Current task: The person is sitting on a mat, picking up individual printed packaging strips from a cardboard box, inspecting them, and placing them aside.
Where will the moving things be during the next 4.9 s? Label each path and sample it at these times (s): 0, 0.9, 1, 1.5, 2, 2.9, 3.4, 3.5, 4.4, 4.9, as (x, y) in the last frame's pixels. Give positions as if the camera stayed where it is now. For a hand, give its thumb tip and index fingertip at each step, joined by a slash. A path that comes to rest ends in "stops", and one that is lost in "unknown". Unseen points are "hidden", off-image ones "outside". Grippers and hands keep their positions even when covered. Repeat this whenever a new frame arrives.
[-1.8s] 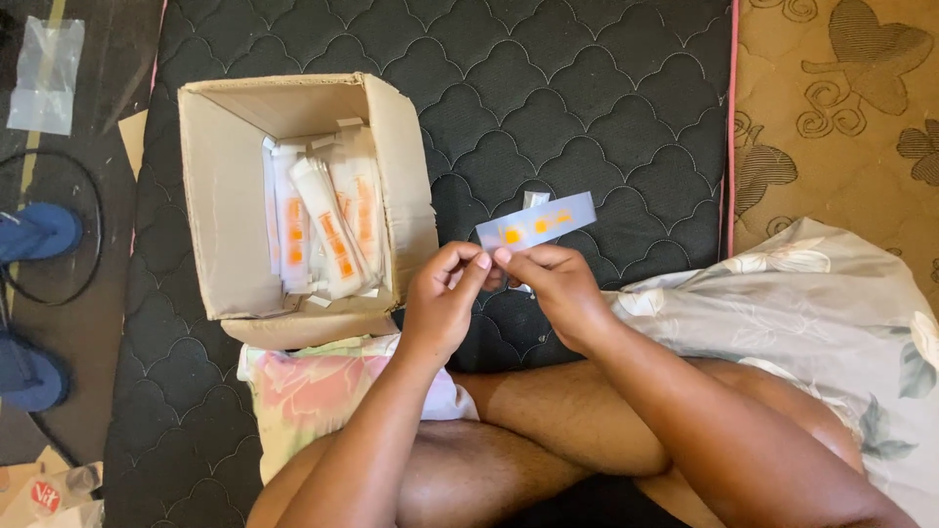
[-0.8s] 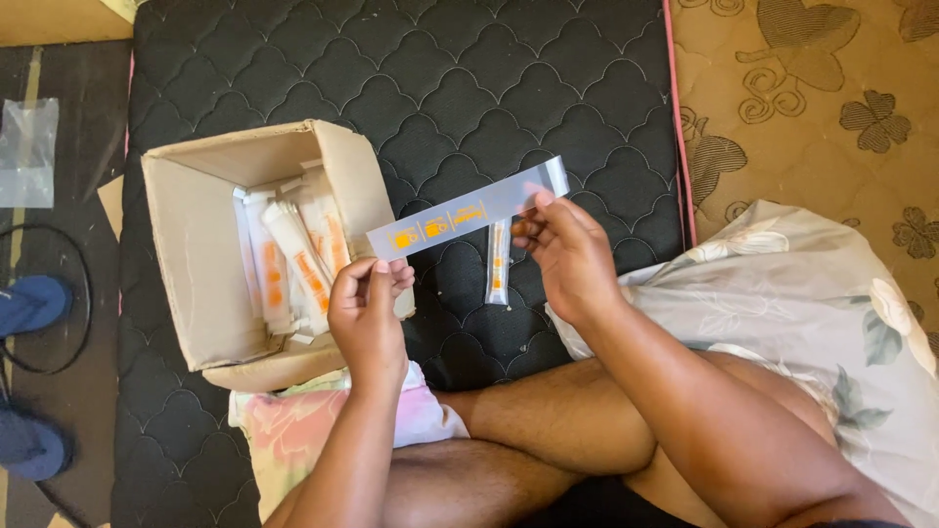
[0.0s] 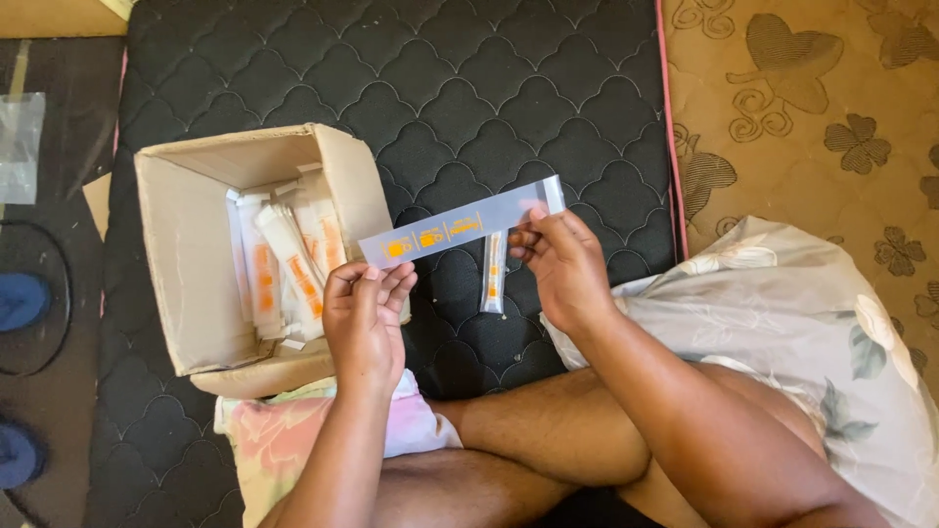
translucent plastic sleeve with orange print: (464, 223) (457, 228) (457, 228) (453, 292) (461, 316) (414, 333) (408, 332) (409, 332) (519, 246) (487, 242)
left hand: (372, 268)/(367, 267) (365, 268)/(360, 267) (362, 267)/(359, 267) (430, 283)/(432, 280) (435, 285)/(443, 295) (364, 263)/(365, 275) (352, 264)/(357, 270) (351, 266)/(356, 272) (462, 298)/(446, 264) (415, 276)/(404, 257)
right hand: (538, 214)/(533, 222) (534, 217)/(538, 217) (535, 218)/(537, 217) (476, 261)/(463, 263) (461, 283)/(465, 312) (447, 402)/(444, 392) (446, 421)/(453, 411) (447, 421)/(454, 410) (462, 269)/(472, 296) (472, 259)/(472, 276)

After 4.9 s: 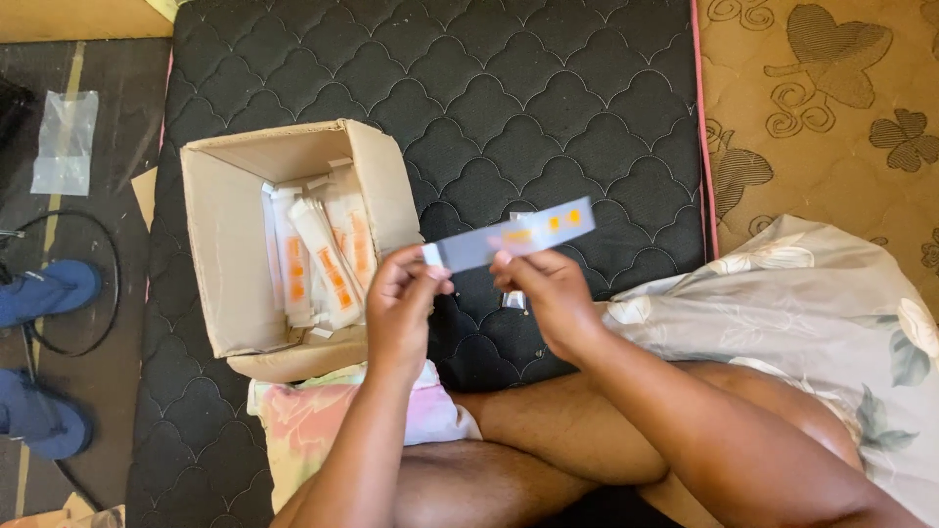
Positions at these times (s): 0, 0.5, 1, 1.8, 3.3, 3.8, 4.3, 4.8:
translucent plastic sleeve with orange print: (511, 238) (480, 225) (479, 227) (477, 229) (475, 304) (418, 299) (418, 300) (483, 267)
left hand: (439, 269)/(428, 251) (392, 262)/(385, 247) (389, 253)/(388, 252) (381, 255)/(382, 251) (453, 273)/(455, 283) (360, 250)/(364, 258) (354, 244)/(360, 253) (413, 259)/(437, 237)
right hand: (496, 254)/(495, 271) (581, 206)/(564, 197) (579, 208)/(568, 195) (574, 208)/(567, 198) (471, 303)/(473, 313) (473, 376)/(477, 371) (473, 389)/(472, 379) (470, 312)/(467, 329)

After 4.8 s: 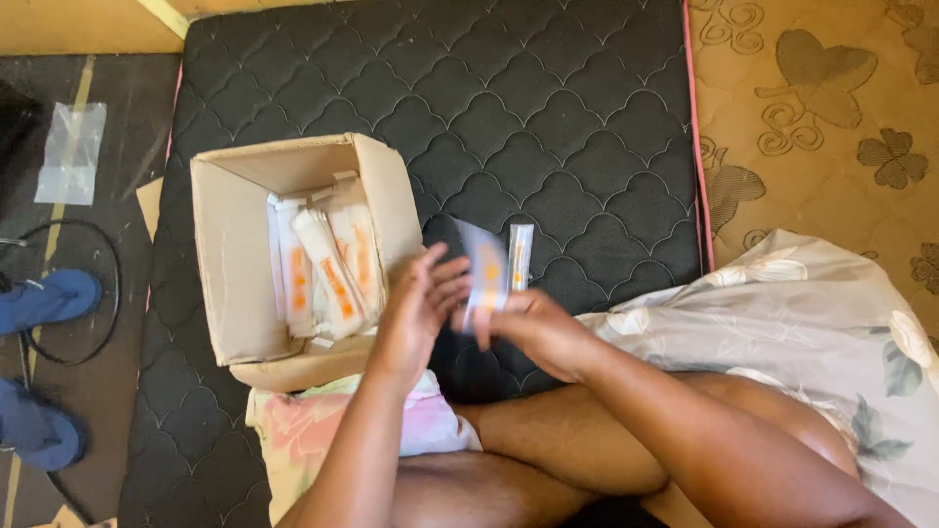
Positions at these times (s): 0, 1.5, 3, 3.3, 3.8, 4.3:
translucent plastic sleeve with orange print: (486, 274) (523, 237) (480, 301) (481, 303) (467, 321) (445, 327)
left hand: (417, 265)/(440, 245) (433, 276)/(436, 288) (472, 284)/(477, 284) (465, 286)/(471, 289) (440, 273)/(448, 280) (403, 261)/(408, 265)
right hand: (473, 317)/(470, 335) (562, 225)/(543, 202) (480, 288)/(477, 298) (490, 280)/(490, 299) (477, 299)/(477, 315) (463, 365)/(466, 360)

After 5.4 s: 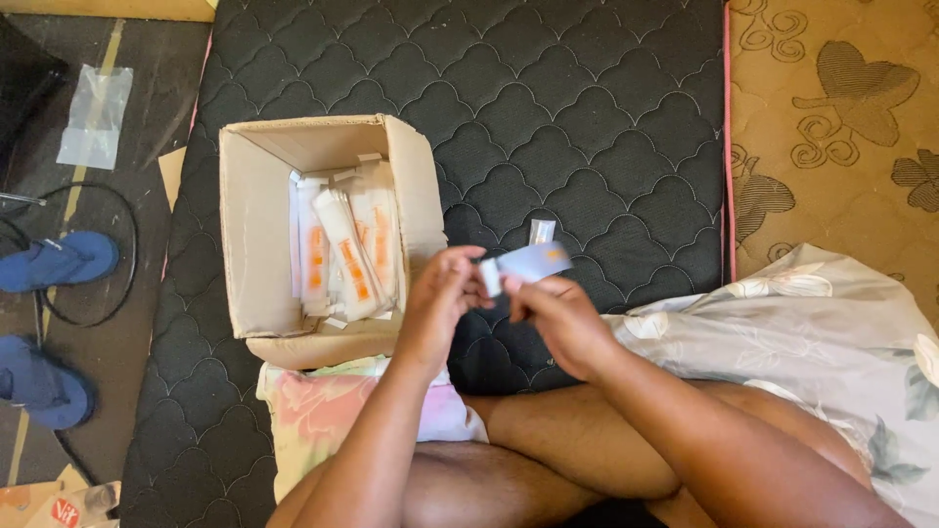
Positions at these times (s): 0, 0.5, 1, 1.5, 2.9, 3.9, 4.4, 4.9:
translucent plastic sleeve with orange print: (528, 264) (530, 255) (509, 226) (506, 228) (500, 297) (438, 303) (446, 309) (495, 294)
left hand: (462, 261)/(482, 251) (481, 273)/(476, 255) (423, 251)/(423, 244) (415, 247)/(419, 245) (490, 277)/(491, 289) (400, 241)/(404, 246) (412, 243)/(416, 246) (446, 252)/(460, 237)
right hand: (508, 286)/(511, 311) (513, 270)/(510, 297) (581, 225)/(574, 234) (601, 223)/(584, 214) (508, 283)/(505, 298) (484, 392)/(484, 387) (480, 397)/(482, 394) (488, 330)/(494, 346)

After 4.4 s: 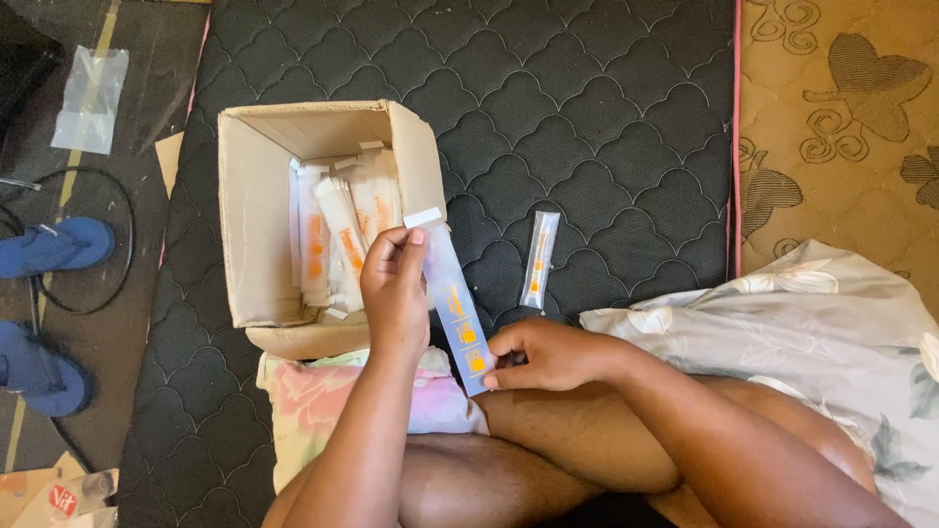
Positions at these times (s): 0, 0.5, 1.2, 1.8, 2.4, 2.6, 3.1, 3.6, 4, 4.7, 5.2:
translucent plastic sleeve with orange print: (452, 301) (502, 287) (547, 251) (548, 221) (530, 220) (528, 219) (525, 219) (499, 273) (511, 293) (480, 324) (469, 324)
left hand: (417, 233)/(422, 236) (452, 243)/(466, 228) (495, 269)/(500, 280) (450, 254)/(457, 265) (436, 251)/(442, 252) (433, 246)/(437, 246) (427, 243)/(423, 237) (469, 261)/(474, 256) (492, 269)/(499, 278) (447, 251)/(455, 257) (425, 243)/(431, 250)
right hand: (486, 390)/(487, 388) (494, 323)/(499, 339) (525, 264)/(525, 297) (573, 232)/(558, 240) (601, 223)/(597, 237) (599, 225)/(595, 237) (596, 227)/(593, 235) (540, 253)/(541, 229) (519, 270)/(514, 289) (483, 328)/(490, 346) (483, 390)/(499, 392)

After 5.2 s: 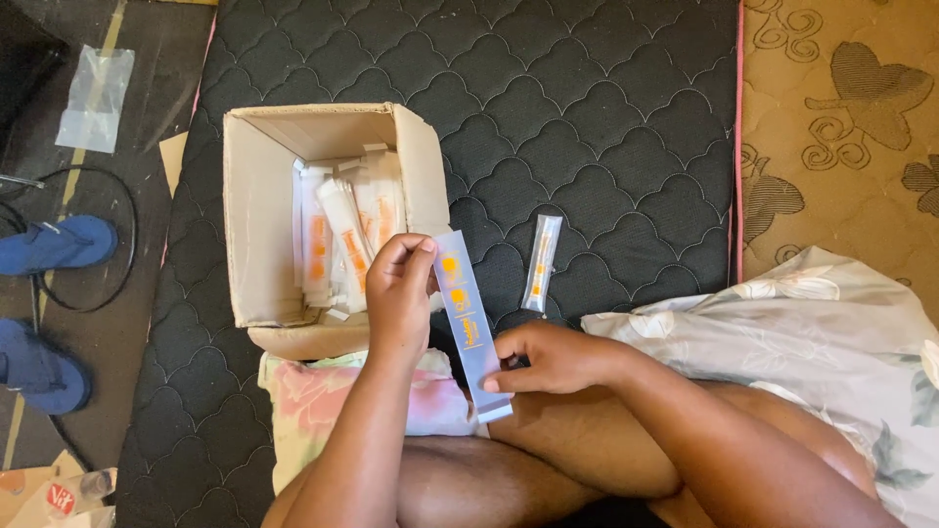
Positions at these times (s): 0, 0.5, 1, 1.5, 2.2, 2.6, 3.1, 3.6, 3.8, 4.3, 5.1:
translucent plastic sleeve with orange print: (471, 326) (470, 327) (508, 287) (553, 251) (522, 229) (519, 228) (521, 227) (501, 279) (509, 282) (504, 294) (448, 303)
left hand: (429, 245)/(434, 252) (432, 244)/(436, 250) (460, 248)/(480, 236) (503, 278)/(499, 256) (447, 253)/(444, 242) (443, 248)/(443, 239) (446, 245)/(440, 236) (491, 272)/(492, 262) (500, 276)/(495, 263) (493, 268)/(495, 274) (415, 236)/(415, 243)
right hand: (485, 393)/(501, 394) (487, 403)/(503, 407) (495, 323)/(498, 337) (514, 274)/(517, 298) (597, 226)/(582, 237) (611, 225)/(597, 208) (615, 224)/(600, 206) (521, 275)/(518, 265) (517, 286)/(515, 294) (517, 283)/(512, 297) (488, 373)/(490, 373)

